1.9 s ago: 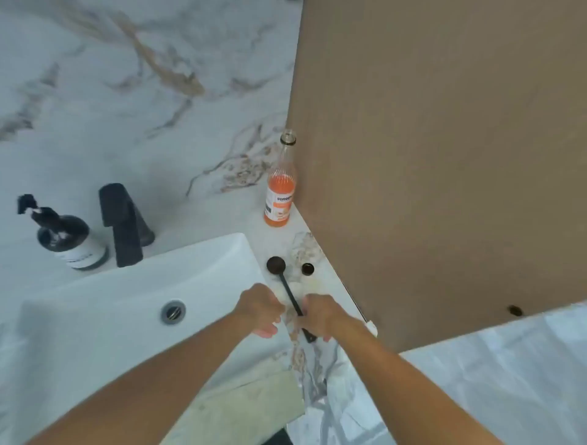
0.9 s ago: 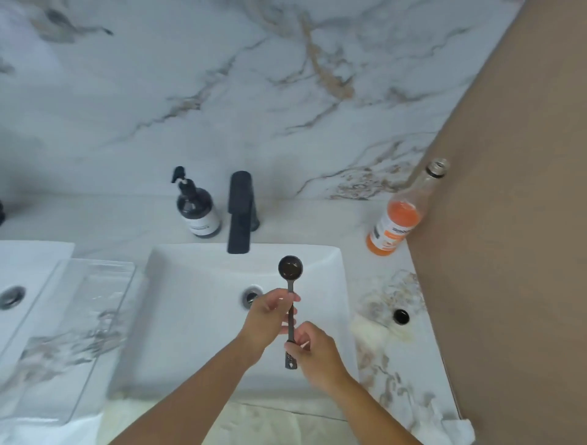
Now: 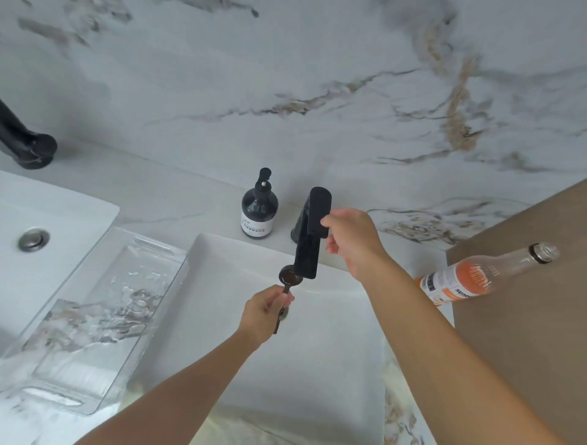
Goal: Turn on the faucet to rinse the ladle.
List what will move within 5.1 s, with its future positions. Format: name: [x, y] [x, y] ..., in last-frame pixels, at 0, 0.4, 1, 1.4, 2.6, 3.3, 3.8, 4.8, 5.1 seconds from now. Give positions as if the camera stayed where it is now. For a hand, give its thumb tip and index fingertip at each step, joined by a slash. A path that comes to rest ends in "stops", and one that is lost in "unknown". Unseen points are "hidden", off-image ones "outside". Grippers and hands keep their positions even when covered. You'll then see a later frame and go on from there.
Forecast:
dark long-handled ladle: [283, 301] [288, 296] [289, 311] [283, 312] [280, 319] [308, 318] [290, 329] [312, 320] [312, 322]
left hand: [282, 297]/[291, 304] [285, 296]/[296, 298] [286, 305]/[294, 308] [282, 304]/[293, 310] [288, 283]/[293, 311] [286, 282]/[295, 279] [287, 272]/[279, 269] [293, 246]/[286, 271] [297, 248]/[288, 269]
right hand: [329, 225]/[326, 228] [323, 224]/[320, 225] [334, 211]/[326, 213] [288, 297]/[283, 298] [285, 283]/[285, 280] [298, 300]/[293, 324] [280, 312]/[284, 332] [306, 304]/[313, 329] [304, 302]/[313, 326]

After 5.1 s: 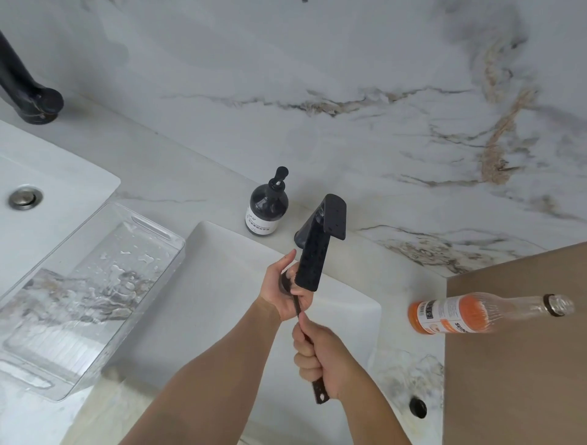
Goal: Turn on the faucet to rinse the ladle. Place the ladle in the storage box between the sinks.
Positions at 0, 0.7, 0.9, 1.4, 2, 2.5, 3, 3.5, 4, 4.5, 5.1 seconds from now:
dark long-handled ladle: [305, 335] [312, 328] [311, 325] [300, 344] [305, 340] [297, 335] [300, 335] [284, 336] [246, 368] [252, 338] [296, 325]
left hand: [300, 255]/[287, 274] [309, 270]/[301, 279] [302, 271]/[304, 277] [300, 270]/[290, 277] [296, 261]/[308, 270] [297, 265]/[303, 274] [300, 282]/[311, 296] [296, 300]/[307, 294] [272, 339]/[286, 336] [268, 316]/[256, 348] [284, 317]/[289, 335]
right hand: [299, 312]/[306, 340] [314, 318]/[317, 346] [311, 327]/[314, 347] [298, 321]/[299, 350] [300, 326]/[282, 332] [292, 322]/[289, 334] [300, 328]/[290, 346] [343, 258]/[337, 237] [278, 316]/[273, 311] [289, 298]/[285, 291] [339, 297]/[320, 241]

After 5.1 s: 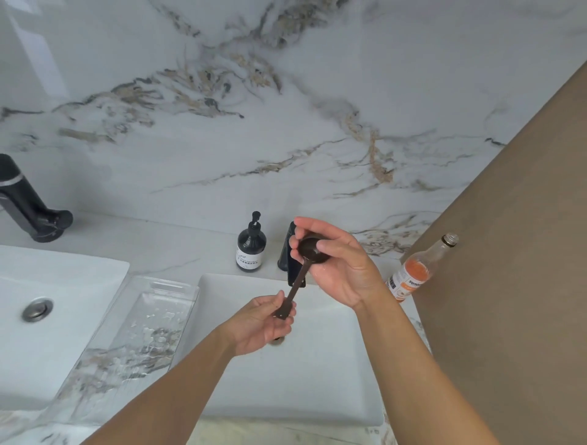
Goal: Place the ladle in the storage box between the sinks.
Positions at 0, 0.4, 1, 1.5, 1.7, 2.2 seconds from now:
dark long-handled ladle: [296, 284] [316, 270] [300, 306] [233, 277] [207, 300] [144, 317]
left hand: [288, 292]/[296, 308] [307, 274]/[315, 290] [289, 352]/[301, 348] [223, 327]/[234, 330] [185, 333]/[188, 343] [130, 354]/[121, 355]
right hand: [310, 248]/[292, 224] [326, 244]/[303, 225] [305, 260]/[304, 249] [218, 291]/[223, 289] [192, 304]/[206, 306] [143, 323]/[138, 318]

